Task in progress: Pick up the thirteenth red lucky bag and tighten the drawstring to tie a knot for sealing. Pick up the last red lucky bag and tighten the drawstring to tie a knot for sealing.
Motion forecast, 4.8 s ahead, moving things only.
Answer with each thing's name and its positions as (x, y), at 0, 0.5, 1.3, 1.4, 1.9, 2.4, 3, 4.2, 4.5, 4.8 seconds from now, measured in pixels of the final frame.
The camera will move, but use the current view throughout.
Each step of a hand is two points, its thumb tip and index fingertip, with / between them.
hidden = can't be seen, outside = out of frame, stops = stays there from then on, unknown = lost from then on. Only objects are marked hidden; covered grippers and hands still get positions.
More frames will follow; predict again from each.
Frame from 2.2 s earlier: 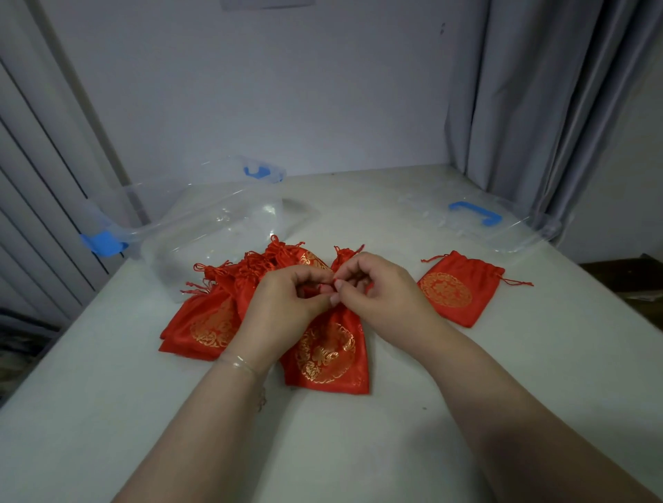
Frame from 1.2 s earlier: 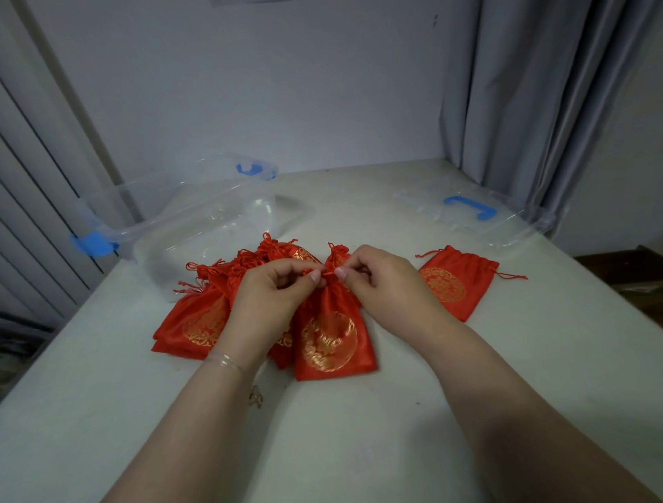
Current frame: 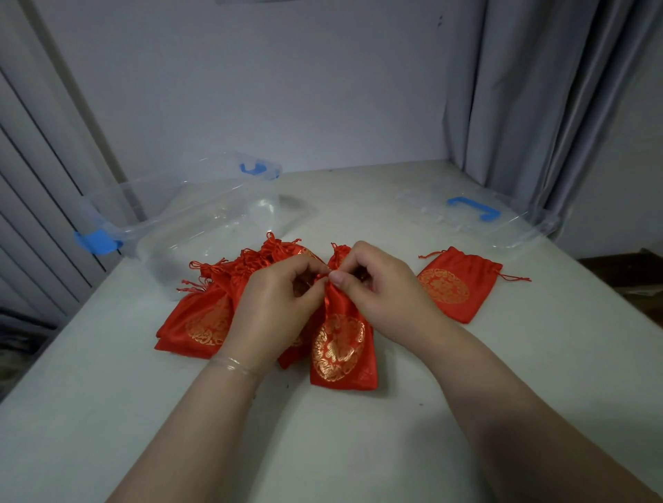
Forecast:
red lucky bag with gold emblem: (342, 339) (316, 341) (320, 337) (321, 340) (328, 295) (337, 294) hidden (326, 258) stops
red lucky bag with gold emblem: (457, 283) (457, 283) (457, 283) (457, 283) (457, 283) (453, 274) (310, 275) (370, 328) (369, 348) (356, 344)
left hand: (326, 279)/(333, 275) (336, 281)/(340, 274) (335, 289)/(326, 290) (337, 289)/(327, 296) (319, 262)/(318, 257) (318, 259)/(308, 253) (312, 247)/(321, 269) (327, 262)/(344, 304) (347, 271)/(371, 293) (331, 275)/(340, 296)
right hand: (329, 272)/(339, 280) (342, 283)/(327, 276) (353, 276)/(354, 275) (353, 272)/(354, 269) (403, 237)/(404, 229) (419, 282)/(452, 266) (321, 296)/(314, 290) (379, 256)/(394, 273) (355, 279)/(373, 287) (355, 267)/(369, 284)

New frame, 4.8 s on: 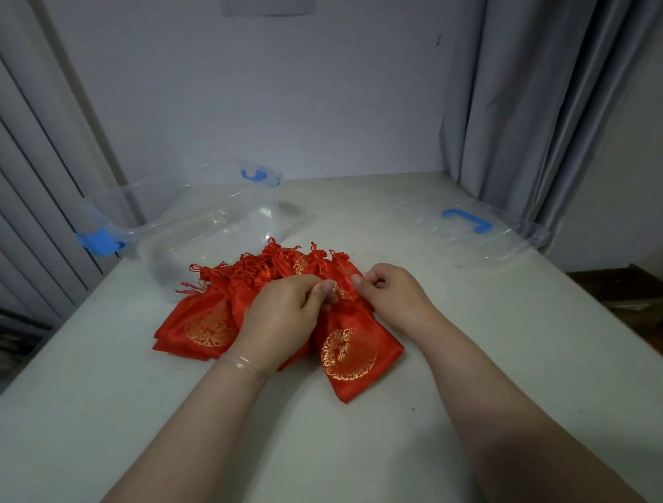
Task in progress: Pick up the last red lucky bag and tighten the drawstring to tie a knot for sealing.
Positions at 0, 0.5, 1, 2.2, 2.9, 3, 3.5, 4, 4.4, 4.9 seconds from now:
red lucky bag with gold emblem: (352, 347) (342, 344) (342, 343) (388, 345) (344, 348) (340, 348) (355, 344) (356, 356) (338, 352) (341, 352)
left hand: (330, 281)/(337, 302) (321, 295)/(326, 298) (322, 299)/(335, 297) (337, 304)/(342, 291) (325, 283)/(338, 280) (323, 284)/(337, 280) (329, 286)/(332, 292) (346, 280)/(345, 292) (337, 296)/(333, 286) (331, 289)/(332, 286)
right hand: (352, 274)/(365, 291) (317, 282)/(329, 305) (337, 278)/(346, 297) (346, 282)/(337, 282) (341, 290)/(335, 286) (343, 289)/(342, 288) (360, 283)/(362, 280) (352, 283)/(350, 286) (335, 285)/(330, 282) (342, 284)/(327, 271)

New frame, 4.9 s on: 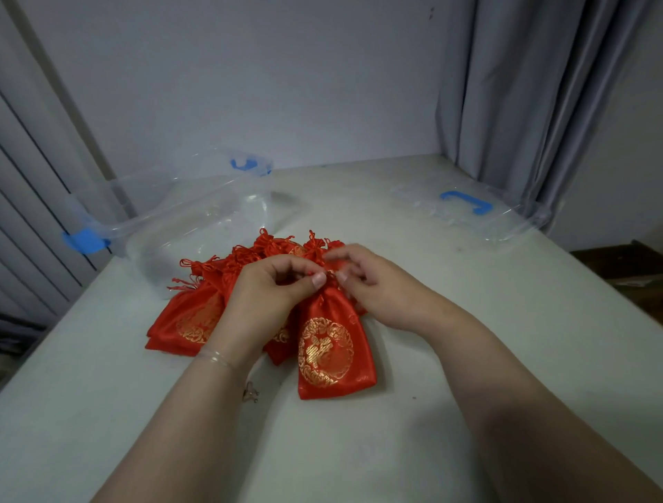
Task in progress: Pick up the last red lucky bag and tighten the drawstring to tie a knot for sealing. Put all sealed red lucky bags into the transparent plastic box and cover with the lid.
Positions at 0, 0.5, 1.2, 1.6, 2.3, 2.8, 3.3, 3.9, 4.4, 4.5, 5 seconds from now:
red lucky bag with gold emblem: (330, 346) (330, 329) (295, 335) (313, 336) (318, 338) (326, 338) (314, 347) (344, 303) (345, 298) (343, 299) (382, 344)
bunch of red lucky bags: (280, 252) (280, 252) (280, 252) (280, 252) (280, 252) (280, 252) (280, 252) (280, 252) (280, 252) (280, 252) (320, 332)
clear plastic box with blue latches: (182, 221) (182, 221) (182, 221) (182, 221) (182, 221) (182, 221) (182, 221) (182, 221) (188, 211) (209, 208) (277, 220)
left hand: (325, 278)/(326, 275) (310, 270)/(305, 263) (318, 282)/(320, 261) (318, 276)/(327, 272) (333, 281)/(336, 273) (329, 279)/(323, 283) (323, 285)/(317, 292) (289, 240)/(277, 224) (199, 208)/(213, 187) (201, 216)/(227, 186) (264, 216)/(290, 203)
right hand: (336, 272)/(320, 259) (323, 277)/(330, 287) (333, 271)/(334, 279) (328, 260)/(324, 264) (340, 288)/(335, 287) (350, 270)/(354, 274) (347, 282)/(348, 273) (332, 273)/(342, 267) (323, 278)/(350, 236) (320, 281)/(355, 233) (308, 307)/(342, 258)

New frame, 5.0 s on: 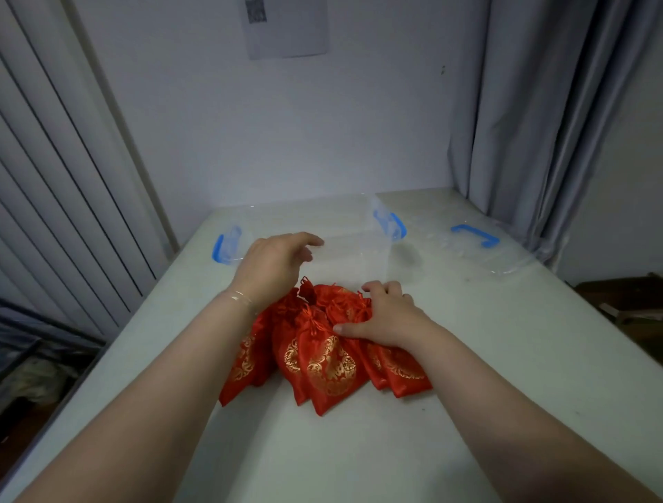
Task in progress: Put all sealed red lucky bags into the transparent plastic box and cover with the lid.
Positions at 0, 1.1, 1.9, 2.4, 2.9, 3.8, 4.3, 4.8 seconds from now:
bunch of red lucky bags: (347, 347) (375, 270) (324, 201) (344, 277) stops
bunch of red lucky bags: (258, 353) (284, 357) (208, 236) (189, 229) (171, 223) (303, 242) (294, 237) (294, 237)
small plain red pouch: hidden (251, 343) (251, 343) (251, 343) (246, 308) hidden hidden hidden
left hand: (299, 250)/(320, 239) (308, 345)/(306, 313) (245, 242)/(241, 219) (217, 225)/(214, 209) (207, 214)/(198, 200) (315, 245)/(316, 208) (329, 254)/(322, 245) (327, 244)/(312, 256)
right hand: (333, 327)/(362, 285) (364, 243)/(356, 227) (323, 185)/(319, 158) (284, 201)/(285, 198) (251, 317)/(245, 306) (366, 217)/(364, 228) (426, 259)/(443, 251) (443, 261)/(459, 251)

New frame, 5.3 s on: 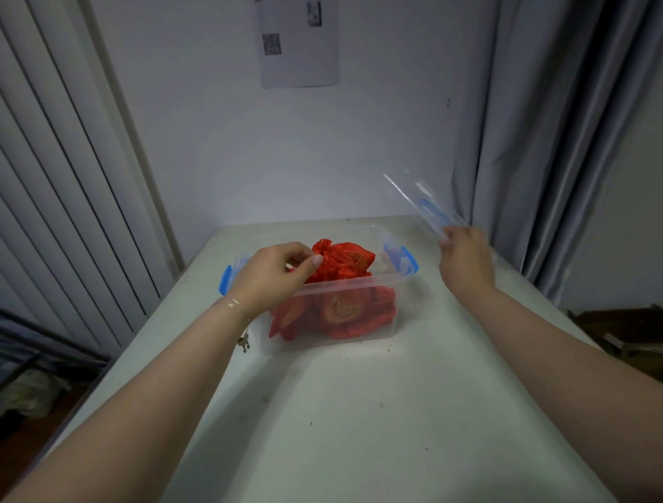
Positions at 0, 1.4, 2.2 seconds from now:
clear plastic lid with blue handle: (431, 212) (319, 252) (317, 252)
left hand: (317, 254)/(319, 263) (247, 253)/(224, 249) (217, 276)/(245, 265)
right hand: (450, 244)/(449, 235) (383, 250)/(381, 257) (387, 250)/(387, 245)

